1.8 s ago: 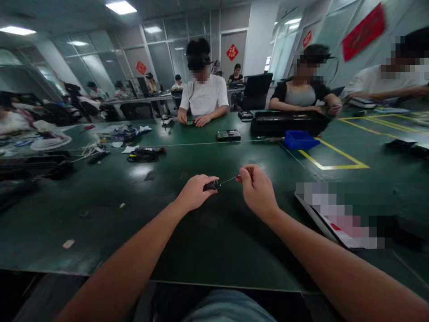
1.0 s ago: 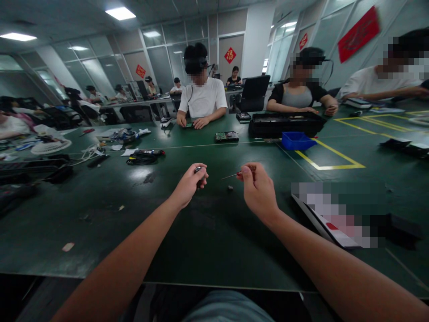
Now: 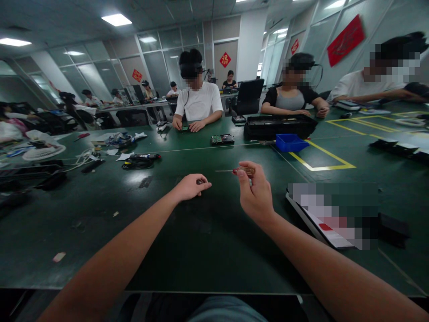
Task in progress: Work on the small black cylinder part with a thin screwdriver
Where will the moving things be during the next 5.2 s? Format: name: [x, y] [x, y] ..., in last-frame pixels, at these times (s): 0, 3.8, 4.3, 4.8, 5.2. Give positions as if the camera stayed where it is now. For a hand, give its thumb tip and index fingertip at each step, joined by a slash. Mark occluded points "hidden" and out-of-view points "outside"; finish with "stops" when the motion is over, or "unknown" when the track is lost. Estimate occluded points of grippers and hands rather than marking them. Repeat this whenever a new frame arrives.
small black cylinder part with silver rim: [200, 182] hidden hidden hidden [96, 178]
right hand: [241, 171]/[238, 164] [233, 173]/[231, 170] stops

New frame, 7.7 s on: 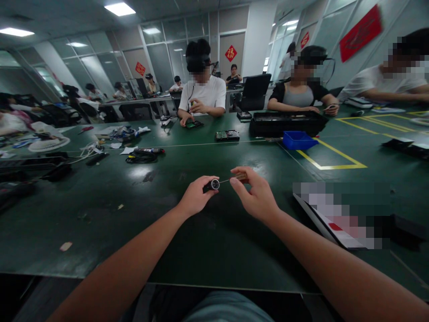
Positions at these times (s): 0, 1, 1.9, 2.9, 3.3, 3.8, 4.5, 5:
small round end cap: [215, 184] [216, 183] [216, 184] [216, 186] [214, 185] [213, 182] [215, 180] [226, 195]
right hand: [232, 179]/[230, 174] [245, 166]/[239, 171] [244, 168]/[240, 171] [237, 175]/[233, 178] [237, 174]/[231, 176] [234, 176]/[230, 175] [245, 166]/[240, 172] [244, 168]/[241, 172]

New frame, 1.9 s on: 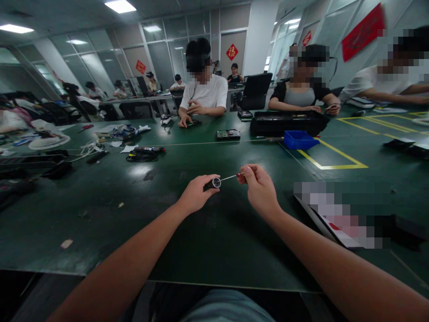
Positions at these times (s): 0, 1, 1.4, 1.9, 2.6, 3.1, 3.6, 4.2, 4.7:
small black cylinder part with silver rim: [213, 183] [213, 185] [212, 183] [210, 182] [212, 180] [211, 183] [211, 182] [199, 180] [190, 178]
small round end cap: [217, 182] [217, 185] [215, 183] [214, 181] [216, 179] [226, 194] [226, 194] hidden hidden
left hand: [217, 189]/[221, 177] [217, 190]/[221, 179] [216, 190]/[219, 178] [215, 188]/[218, 177] [216, 185]/[220, 173] [214, 188]/[218, 178] [221, 184]/[218, 179] [227, 195]/[228, 194] [202, 179]/[199, 182]
right hand: [245, 167]/[240, 170] [238, 174]/[234, 176] [237, 173]/[232, 175] [235, 175]/[230, 174] [246, 165]/[240, 171] [245, 167]/[242, 171] [245, 167]/[243, 166] stops

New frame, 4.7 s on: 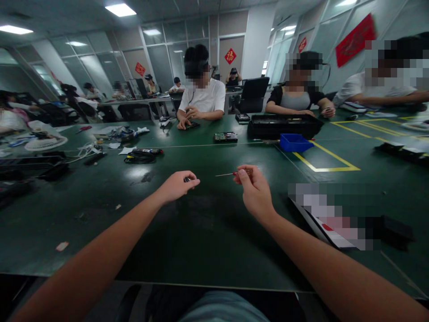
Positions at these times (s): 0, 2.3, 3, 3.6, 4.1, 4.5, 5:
thin screwdriver with red and amber handle: [235, 174] [233, 176] [235, 174] [227, 187] [232, 179] [231, 178] [228, 181]
small black cylinder part with silver rim: [187, 180] hidden [192, 172] [204, 184] stops
right hand: [240, 170]/[237, 170] [237, 171]/[234, 172] [241, 169]/[237, 170] [227, 176]/[229, 185] [237, 173]/[233, 172] [234, 174]/[231, 173] [227, 175]/[237, 188]

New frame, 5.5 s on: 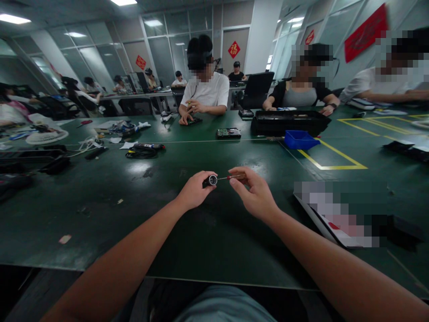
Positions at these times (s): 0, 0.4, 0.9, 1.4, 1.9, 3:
thin screwdriver with red and amber handle: [232, 177] [232, 179] [233, 181] [238, 175] [239, 173] [241, 167]
small round end cap: [213, 180] [214, 181] [214, 181] [216, 182] [229, 192] hidden
left hand: [214, 186]/[218, 177] [214, 187]/[218, 178] [215, 187]/[218, 178] [216, 187]/[222, 177] [216, 188]/[219, 178] [231, 191]/[230, 190]
right hand: [231, 179]/[228, 173] [233, 174]/[226, 174] [236, 173]/[229, 172] [247, 164]/[240, 169] [247, 165]/[241, 169] [248, 165]/[243, 163]

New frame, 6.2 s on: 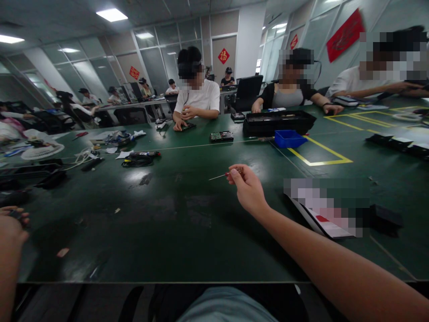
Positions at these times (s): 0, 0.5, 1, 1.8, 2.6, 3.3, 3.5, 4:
thin screwdriver with red and amber handle: [227, 174] [228, 174] [227, 173] [223, 191] [230, 176] stops
right hand: [232, 170]/[228, 170] [232, 170]/[228, 170] [232, 170]/[228, 170] [220, 178]/[225, 188] [235, 170]/[231, 171] [235, 170]/[231, 172] [232, 171]/[230, 174] [224, 175]/[234, 183]

